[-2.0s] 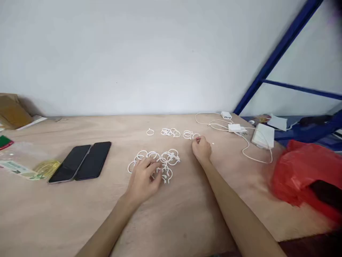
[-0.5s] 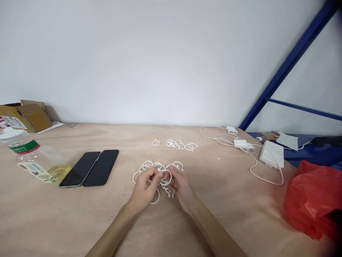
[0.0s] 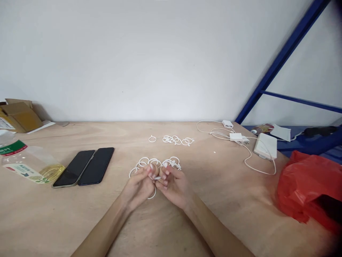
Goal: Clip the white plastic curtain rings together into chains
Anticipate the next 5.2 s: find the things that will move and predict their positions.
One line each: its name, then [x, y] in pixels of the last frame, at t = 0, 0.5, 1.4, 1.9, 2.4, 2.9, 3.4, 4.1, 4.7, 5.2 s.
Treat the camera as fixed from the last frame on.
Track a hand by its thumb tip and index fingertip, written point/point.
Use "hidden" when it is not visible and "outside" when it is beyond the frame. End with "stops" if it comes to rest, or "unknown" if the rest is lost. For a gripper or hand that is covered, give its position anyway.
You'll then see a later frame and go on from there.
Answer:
white curtain ring: [185, 142] [185, 142] [164, 160] [162, 168] [161, 169] [162, 168] hidden hidden hidden hidden
white curtain ring: hidden hidden [177, 141] [177, 141] [177, 141] [177, 141] [177, 141] [169, 157] [160, 173] [163, 169]
left hand: [154, 165]/[151, 177] [161, 180]/[165, 176] [160, 171]/[161, 160] [156, 164]/[154, 175] [158, 167]/[156, 175] [151, 166]/[151, 172] [159, 178]/[164, 177] [159, 170]/[161, 162] [159, 167]/[157, 178] [162, 170]/[161, 176]
right hand: [164, 165]/[167, 176] [184, 148]/[181, 147] [166, 156]/[167, 160] [160, 171]/[159, 166] [160, 173]/[161, 174] [169, 173]/[174, 174] [178, 149]/[175, 146] [172, 151]/[173, 156] [162, 171]/[167, 177] [166, 161]/[165, 164]

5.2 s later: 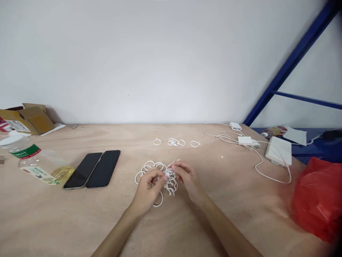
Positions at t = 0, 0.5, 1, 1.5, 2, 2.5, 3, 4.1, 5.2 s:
white curtain ring: [182, 142] [181, 143] [174, 151] [168, 173] [164, 177] [165, 178] hidden hidden hidden
white curtain ring: [194, 143] [194, 143] [194, 143] [194, 143] [194, 143] [194, 143] [194, 144] [167, 175] [156, 227]
left hand: [168, 176]/[167, 181] [167, 182]/[172, 177] [162, 173]/[165, 165] [163, 168]/[163, 176] [164, 171]/[164, 180] [161, 172]/[158, 183] [165, 183]/[172, 179] [163, 171]/[168, 174] [162, 176]/[165, 177]
right hand: [172, 167]/[171, 170] [183, 148]/[181, 145] [177, 150]/[177, 154] [163, 174]/[167, 182] [168, 172]/[169, 178] [170, 171]/[176, 182] [192, 151]/[194, 144] [169, 167]/[170, 184] [183, 156]/[182, 158]

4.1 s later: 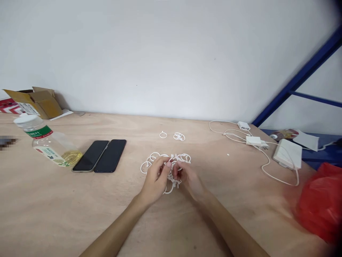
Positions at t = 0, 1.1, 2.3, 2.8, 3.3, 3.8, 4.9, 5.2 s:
white curtain ring: [173, 167] [161, 214] stops
white curtain ring: hidden [181, 138] [173, 165] [171, 168] [172, 171] [172, 168] hidden hidden
white curtain ring: hidden hidden [180, 136] [180, 136] [180, 136] [180, 136] [181, 141] [171, 159]
left hand: [171, 162]/[175, 165] [169, 167]/[172, 169] [173, 163]/[172, 173] [172, 163]/[167, 173] [168, 158]/[168, 174] [169, 161]/[169, 172] [167, 165]/[172, 162] [170, 154]/[173, 156]
right hand: [178, 159]/[177, 175] [190, 150]/[188, 152] [174, 161]/[174, 172] [175, 165]/[178, 174] [177, 169]/[181, 175] [181, 158]/[178, 156] [183, 139]/[181, 144] [174, 156]/[175, 165]

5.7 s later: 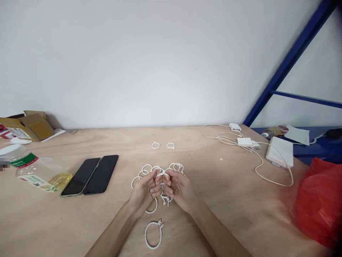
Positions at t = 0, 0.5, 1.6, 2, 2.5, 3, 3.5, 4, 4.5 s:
white curtain ring: [170, 146] [170, 146] [166, 158] [161, 177] [162, 178] [165, 178] hidden hidden hidden
white curtain ring: [156, 146] [156, 146] [156, 146] [156, 146] [156, 146] [156, 146] [155, 146] [161, 148] [164, 177]
left hand: [158, 170]/[157, 180] [165, 176]/[165, 186] [160, 174]/[162, 164] [160, 172]/[163, 179] [158, 169]/[155, 180] [161, 176]/[161, 185] [161, 180]/[165, 178] [154, 169]/[158, 169] [162, 173]/[159, 182]
right hand: [167, 170]/[169, 180] [171, 162]/[170, 167] [167, 157]/[167, 160] [161, 174]/[165, 183] [166, 172]/[168, 181] [174, 169]/[171, 170] [157, 151]/[155, 147] [162, 147]/[164, 152] [169, 167]/[167, 176]

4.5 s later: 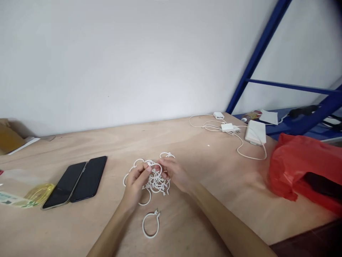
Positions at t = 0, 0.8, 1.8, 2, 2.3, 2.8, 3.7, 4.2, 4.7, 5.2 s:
pile of white curtain rings: [153, 176] [153, 176] [155, 176] [163, 166] [175, 146] [173, 144] stops
white curtain ring: [151, 225] [151, 225] [157, 208] [168, 188] [182, 161] [181, 158] [181, 158] [181, 158] [180, 163] [147, 178]
left hand: [152, 166]/[151, 175] [151, 169]/[151, 178] [153, 202]/[144, 168] [166, 181]/[155, 156] [181, 156]/[167, 141] [166, 172]/[162, 154] [154, 196]/[150, 172] [154, 196]/[150, 173] [154, 196]/[150, 173] [147, 188]/[149, 172]
right hand: [158, 159]/[158, 168] [158, 164]/[159, 171] [174, 152]/[173, 149] [178, 149]/[176, 147] [189, 146]/[187, 143] [191, 145]/[190, 143] [192, 186]/[192, 170] [188, 180]/[188, 170] [181, 168]/[180, 168] [145, 177]/[147, 184]

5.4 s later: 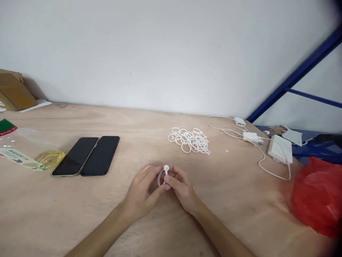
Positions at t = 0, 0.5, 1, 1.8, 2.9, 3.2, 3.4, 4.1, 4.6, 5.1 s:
white curtain ring: [163, 177] [160, 176] [155, 170] [147, 163] stops
white curtain ring: [186, 148] [186, 148] [186, 148] [162, 165] [164, 176] [164, 177] [164, 177] [160, 169] hidden hidden
white curtain ring: hidden hidden hidden hidden [198, 147] [198, 147] [198, 147] [197, 152] [167, 170] [166, 173]
left hand: [167, 183]/[168, 169] [164, 181]/[168, 169] [158, 174]/[162, 162] [162, 176]/[161, 165] [163, 179]/[168, 165] [165, 180]/[169, 168] [164, 180]/[170, 170] [158, 176]/[166, 164] [161, 174]/[165, 169] [168, 180]/[164, 166]
right hand: [165, 175]/[162, 175] [167, 169]/[162, 168] [176, 162]/[172, 159] [169, 169]/[165, 168] [169, 166]/[165, 169] [169, 166]/[166, 172] [169, 166]/[168, 174] [190, 160]/[189, 154] [172, 175]/[164, 172] [172, 176]/[167, 174]

